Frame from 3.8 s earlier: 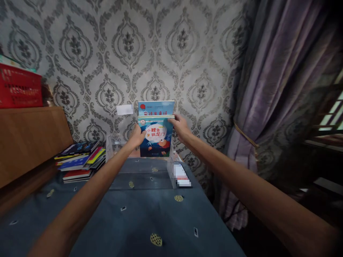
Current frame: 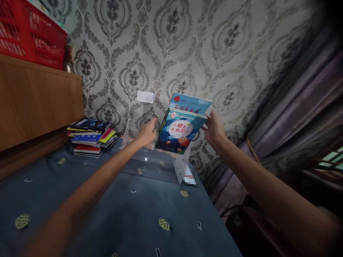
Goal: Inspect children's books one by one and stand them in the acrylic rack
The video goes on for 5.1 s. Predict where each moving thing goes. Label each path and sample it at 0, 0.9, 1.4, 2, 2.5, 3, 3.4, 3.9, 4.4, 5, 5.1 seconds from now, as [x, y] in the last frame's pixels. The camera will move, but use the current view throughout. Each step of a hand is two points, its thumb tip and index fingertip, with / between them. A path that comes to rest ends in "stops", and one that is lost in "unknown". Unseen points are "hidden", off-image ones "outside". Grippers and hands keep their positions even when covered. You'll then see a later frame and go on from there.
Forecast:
small dark blue military sports book: [89, 125] [89, 125] [89, 125] [89, 125] [91, 124] [91, 124] [92, 126] [92, 153] [81, 175] [114, 213] [131, 224]
left hand: [153, 132]/[158, 124] [148, 200]/[148, 200] [151, 200]/[147, 206] [141, 182]/[142, 184] [105, 131]/[102, 124] [106, 130]/[103, 128] [106, 131]/[103, 128] [84, 166]/[90, 157] [86, 170]/[78, 163] [117, 212]/[117, 189] [134, 221]/[134, 195]

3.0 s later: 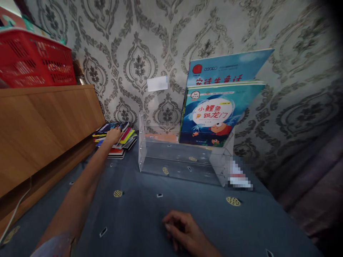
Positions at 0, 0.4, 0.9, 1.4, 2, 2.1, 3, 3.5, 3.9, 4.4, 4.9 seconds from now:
small dark blue military sports book: [111, 128] [112, 131] [114, 158] [110, 178] [143, 220] [163, 237] [185, 241] [184, 238] [160, 234] [157, 225] [160, 225]
left hand: [124, 132]/[121, 131] [123, 133]/[121, 131] [107, 172]/[111, 162] [111, 174]/[106, 167] [143, 221]/[141, 194] [164, 237]/[160, 202] [95, 180]/[93, 177] outside/[195, 228] [174, 250]/[167, 208] [188, 251]/[187, 234] [191, 250]/[190, 242]
right hand: [162, 223]/[164, 226] [163, 222]/[164, 226] [163, 224]/[164, 226] [161, 229]/[161, 227] [180, 204]/[175, 202] [186, 202]/[179, 197] [203, 192]/[196, 187] [217, 202]/[208, 197] [207, 217]/[203, 223] [210, 221]/[203, 224] [212, 218]/[203, 219]

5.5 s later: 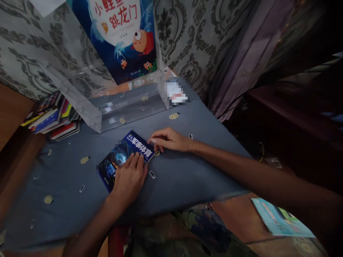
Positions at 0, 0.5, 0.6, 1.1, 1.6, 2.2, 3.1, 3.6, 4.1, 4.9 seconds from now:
small dark blue military sports book: [126, 161] [120, 165] [119, 160] [119, 150] [115, 149] [113, 149] [113, 149] [115, 151] [115, 151] [118, 151]
left hand: [145, 162]/[144, 155] [114, 166]/[111, 157] [112, 165]/[108, 156] [109, 154]/[108, 147] [122, 171]/[122, 161] [118, 171]/[123, 162] [122, 161]/[125, 152] [124, 135]/[125, 128] [105, 147]/[105, 138] [106, 148]/[106, 139]
right hand: [149, 142]/[148, 147] [137, 145]/[134, 147] [130, 144]/[128, 145] [123, 141]/[118, 137] [125, 141]/[120, 136] [135, 158]/[124, 158] [135, 170]/[127, 172] [135, 170]/[128, 172] [131, 168]/[126, 170] [125, 164]/[117, 159]

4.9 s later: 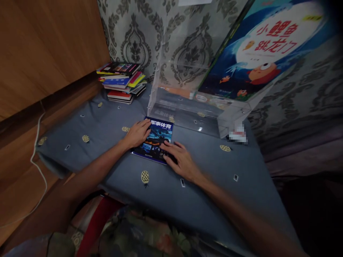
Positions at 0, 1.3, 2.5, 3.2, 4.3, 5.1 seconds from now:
small dark blue military sports book: [154, 140] [154, 138] [161, 146] [155, 147] [154, 137] [153, 137]
left hand: [149, 130]/[152, 123] [147, 126]/[147, 124] [145, 139]/[142, 144] [142, 141]/[146, 135] [144, 133]/[150, 127] [149, 124]/[153, 120]
right hand: [164, 156]/[158, 147] [165, 166]/[156, 162] [194, 145]/[182, 141] [173, 157]/[167, 153] [161, 135]/[159, 127] [169, 134]/[169, 125]

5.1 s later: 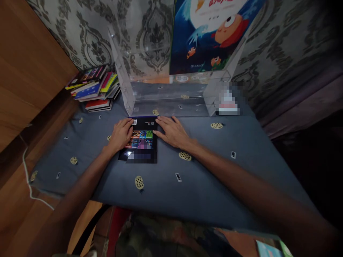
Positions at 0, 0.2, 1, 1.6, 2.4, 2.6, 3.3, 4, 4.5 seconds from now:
left hand: [132, 127]/[135, 121] [130, 135]/[133, 130] [150, 132]/[155, 125] [151, 134]/[156, 128] [150, 162]/[155, 154] [149, 162]/[154, 155] [147, 160]/[156, 155] [156, 135]/[160, 127] [151, 124]/[159, 120]
right hand: [153, 131]/[153, 121] [153, 130]/[154, 120] [158, 128]/[154, 121] [158, 127]/[154, 122] [158, 131]/[154, 126] [159, 139]/[153, 134] [162, 160]/[152, 156] [161, 166]/[152, 164] [159, 139]/[152, 135]

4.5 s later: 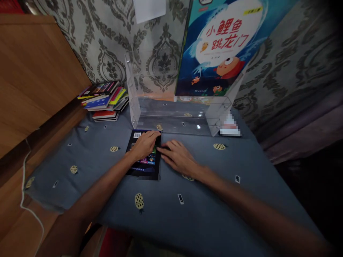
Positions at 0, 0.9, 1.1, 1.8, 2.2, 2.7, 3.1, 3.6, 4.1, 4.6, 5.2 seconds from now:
small dark blue military sports book: [144, 153] [139, 154] [137, 154] [137, 155] [136, 155] [136, 155] [134, 155] [135, 156] [137, 154] stops
left hand: [154, 139]/[162, 135] [153, 142]/[159, 137] [156, 145]/[157, 140] [157, 140]/[154, 143] [158, 142]/[155, 143] [158, 143]/[154, 143] [157, 148]/[155, 142] [136, 185]/[145, 164] [144, 177]/[149, 171] [143, 175]/[150, 170] [145, 167]/[152, 160]
right hand: [161, 155]/[155, 149] [163, 142]/[159, 136] [165, 144]/[160, 139] [169, 143]/[162, 138] [167, 144]/[159, 137] [164, 145]/[158, 139] [163, 146]/[158, 139] [164, 145]/[158, 139] [164, 146]/[156, 142] [162, 169]/[151, 166] [162, 178]/[149, 174]

